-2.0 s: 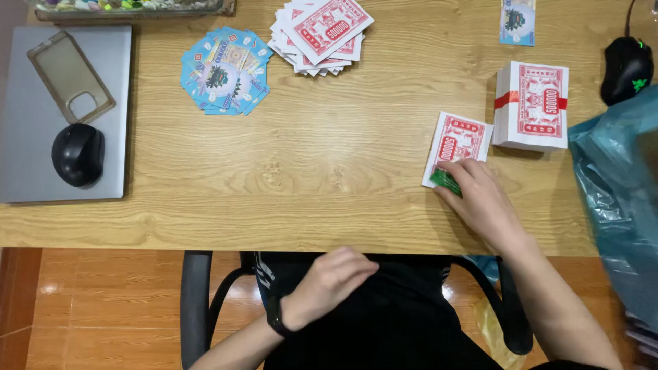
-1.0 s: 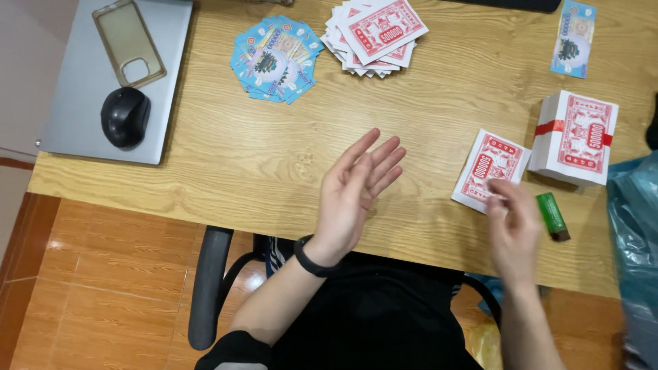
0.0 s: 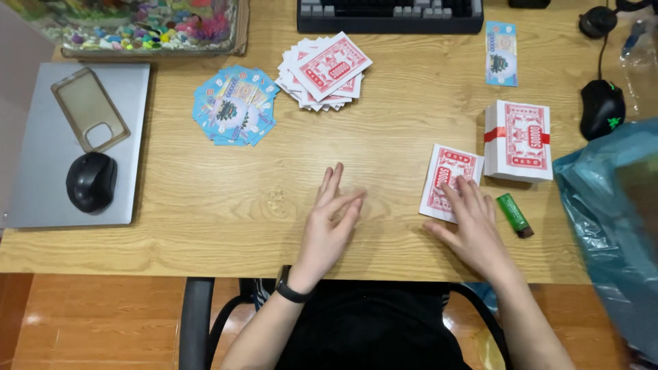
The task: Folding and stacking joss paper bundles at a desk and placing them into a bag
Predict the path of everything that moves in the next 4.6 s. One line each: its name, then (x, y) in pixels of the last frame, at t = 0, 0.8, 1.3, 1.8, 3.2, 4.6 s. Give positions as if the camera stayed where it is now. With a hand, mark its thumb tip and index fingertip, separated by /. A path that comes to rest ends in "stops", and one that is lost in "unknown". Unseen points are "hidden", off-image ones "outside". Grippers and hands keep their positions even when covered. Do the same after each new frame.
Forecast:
green lighter: (515, 216) (515, 216) (508, 208) (472, 173) (365, 251) (345, 241)
thin joss paper bundle with red band: (451, 184) (411, 198) (376, 229) (369, 219) (354, 219) (352, 227)
left hand: (360, 204)/(367, 193) (364, 195)/(373, 177) (359, 203)/(391, 193) (348, 195)/(383, 181) (348, 194)/(378, 177) (333, 189)/(374, 176)
right hand: (425, 228)/(440, 184) (452, 196)/(448, 184) (518, 205)/(522, 192) (474, 169)/(461, 155) (373, 249)/(361, 239) (347, 252)/(339, 238)

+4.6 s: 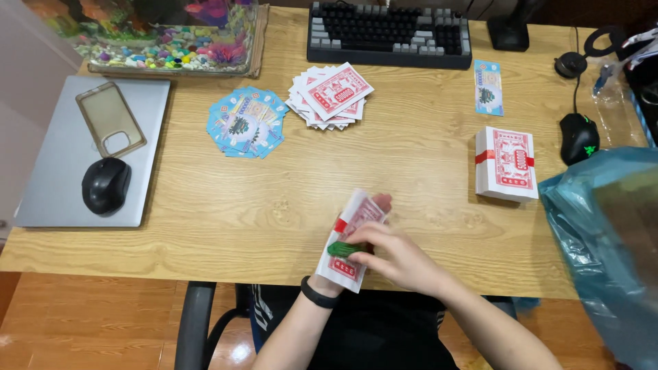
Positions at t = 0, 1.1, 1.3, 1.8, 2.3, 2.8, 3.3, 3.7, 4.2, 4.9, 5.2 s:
green lighter: (347, 250) (367, 232) (360, 257) (350, 234) (351, 253) (335, 224) (365, 240) (355, 249) (379, 228) (369, 237) (371, 226)
thin joss paper bundle with red band: (352, 239) (352, 232) (354, 234) (358, 229) (354, 239) (336, 219) (345, 238) (355, 237) (353, 232) (364, 232) (362, 225)
left hand: (336, 202)/(373, 191) (354, 204)/(381, 189) (365, 208)/(390, 195) (328, 193)/(356, 171) (347, 199)/(386, 188) (306, 184)/(340, 160) (330, 203)/(368, 189) (341, 199)/(376, 178) (335, 195)/(373, 177) (344, 192)/(375, 173) (350, 205)/(372, 193)
right hand: (350, 258)/(342, 244) (369, 246)/(368, 228) (374, 256)/(357, 244) (350, 247)/(350, 233) (358, 248)/(350, 242) (335, 236)/(336, 225) (371, 245)/(357, 230) (367, 253)/(356, 242) (379, 236)/(369, 221) (369, 244)/(369, 232) (364, 233)/(367, 217)

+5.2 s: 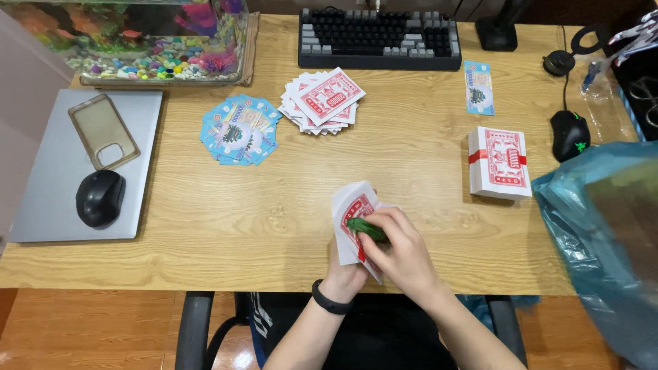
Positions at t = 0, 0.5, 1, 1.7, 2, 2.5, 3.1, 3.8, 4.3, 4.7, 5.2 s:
green lighter: (366, 229) (426, 200) (508, 227) stops
thin joss paper bundle with red band: (359, 228) (381, 210) (384, 221) (423, 219) (422, 221) (421, 226) (421, 227) (420, 224) (421, 260) (365, 232) (350, 229)
red-printed joss paper sheets: hidden hidden hidden hidden hidden hidden hidden hidden (413, 224) (455, 195) (436, 192)
left hand: (346, 208)/(368, 196) (367, 208)/(377, 216) (370, 214)/(374, 219) (383, 194)/(383, 184) (381, 196)/(385, 187) (384, 208)/(371, 183) (384, 206)/(388, 193) (411, 243)/(406, 219) (398, 261)/(405, 249) (354, 223)/(334, 190) (411, 203)/(413, 181)
right hand: (360, 236)/(363, 220) (415, 200)/(425, 193) (461, 218)/(456, 202) (435, 217)/(433, 206) (434, 219)/(431, 208) (434, 220)/(429, 210) (433, 222)/(427, 212) (426, 224)/(423, 213) (419, 222)/(419, 209) (472, 191)/(478, 181) (437, 194)/(438, 181)

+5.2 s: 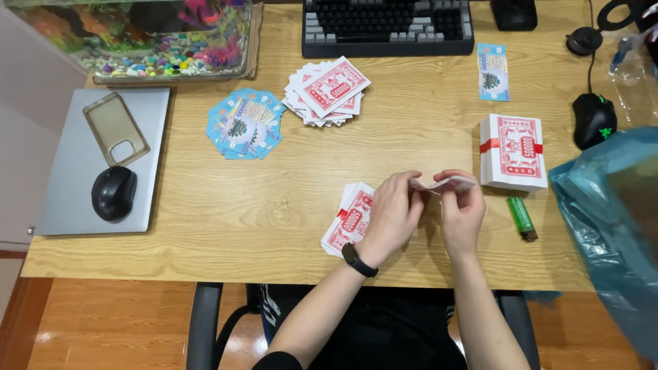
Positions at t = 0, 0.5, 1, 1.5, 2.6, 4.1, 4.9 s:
thin joss paper bundle with red band: (350, 220) (350, 220) (350, 220) (364, 220) (399, 209) (403, 232) (397, 225)
red-printed joss paper sheets: (442, 184) (369, 117) (308, 85) (322, 88) stops
left hand: (417, 195)/(420, 172) (335, 170)/(328, 153) (326, 198)/(318, 184) (359, 237)/(337, 194) (378, 204)/(377, 192) (379, 207)/(384, 200) (385, 225)/(386, 211)
right hand: (445, 186)/(446, 172) (393, 138)/(392, 137) (338, 89)/(343, 96) (394, 157)/(398, 156) (408, 207)/(405, 204) (416, 226)/(411, 220) (405, 232)/(407, 220)

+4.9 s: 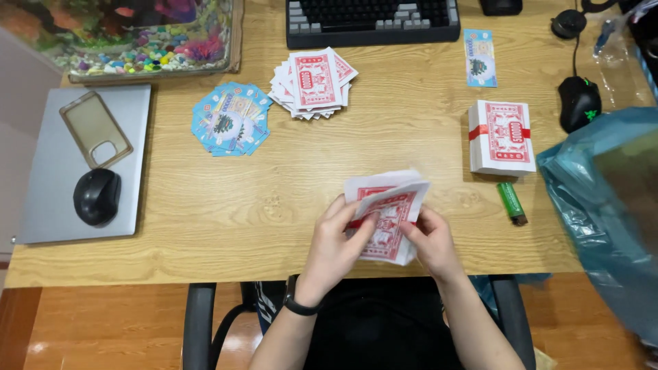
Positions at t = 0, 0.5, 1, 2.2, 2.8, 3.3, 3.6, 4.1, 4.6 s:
thin joss paper bundle with red band: (389, 216) (374, 229) (338, 223) (338, 223) (338, 223) (338, 223) (338, 223) (355, 219) (372, 187)
red-printed joss paper sheets: hidden (425, 205) (420, 191) (401, 191) (367, 188) (320, 76) stops
left hand: (376, 217)/(376, 203) (361, 220)/(365, 212) (385, 203)/(379, 165) (402, 204)/(402, 196) (340, 185)/(339, 178) (324, 188)/(310, 165) (322, 186)/(310, 167) (347, 209)/(337, 170) (353, 167)/(347, 160)
right hand: (397, 223)/(399, 210) (430, 198)/(431, 191) (423, 193)/(427, 184) (422, 200)/(425, 192) (399, 192)/(395, 184) (352, 85)/(354, 84) (342, 79)/(349, 79) (370, 162)/(368, 155) (376, 184)/(375, 167)

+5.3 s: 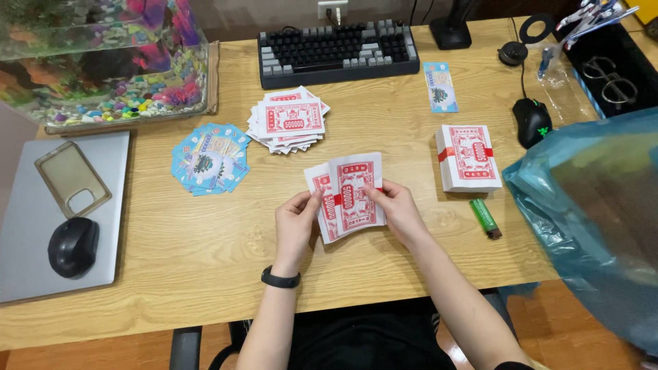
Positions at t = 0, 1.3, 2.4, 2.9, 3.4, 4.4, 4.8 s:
thin joss paper bundle with red band: (351, 195) (356, 202) (356, 212) (356, 212) (356, 212) (364, 216) (359, 223)
red-printed joss paper sheets: (322, 200) (334, 242) stops
left hand: (320, 191)/(324, 188) (331, 200)/(334, 196) (264, 142)/(259, 111) (281, 175)/(278, 155) (272, 214)/(267, 195) (342, 226)/(336, 206) (339, 218)/(344, 213)
right hand: (358, 186)/(357, 183) (355, 201)/(360, 178) unknown

